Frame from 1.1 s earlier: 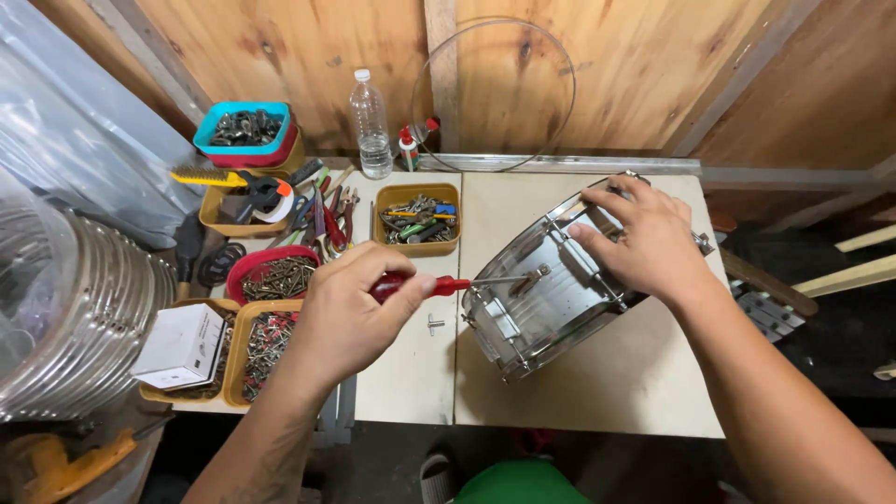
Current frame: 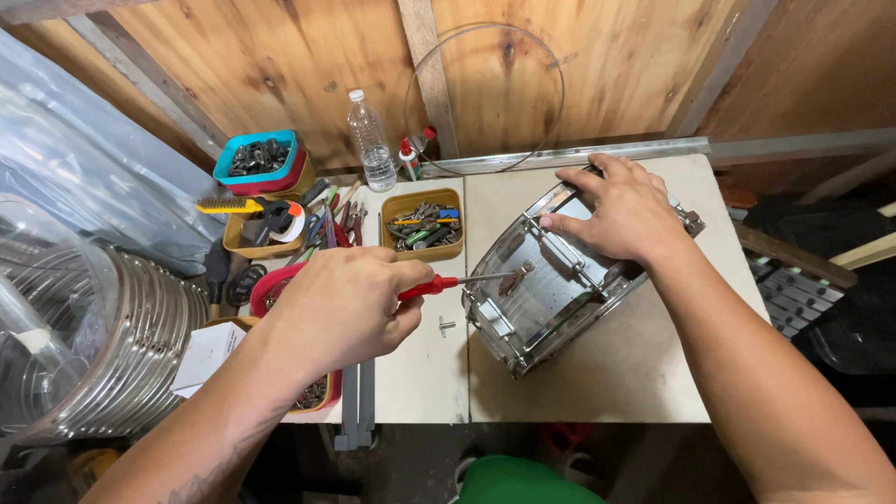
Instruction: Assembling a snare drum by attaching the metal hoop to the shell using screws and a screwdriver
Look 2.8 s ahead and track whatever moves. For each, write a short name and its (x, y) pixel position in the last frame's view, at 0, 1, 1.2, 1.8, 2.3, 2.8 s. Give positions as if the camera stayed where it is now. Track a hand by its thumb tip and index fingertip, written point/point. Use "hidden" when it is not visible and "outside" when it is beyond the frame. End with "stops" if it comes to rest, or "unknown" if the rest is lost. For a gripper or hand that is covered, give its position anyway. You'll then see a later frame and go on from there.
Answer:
left hand: (412, 301)/(411, 296) (414, 301)/(429, 286) (414, 301)/(431, 284) (412, 301)/(431, 283) (397, 301)/(417, 282) (408, 307)/(415, 288)

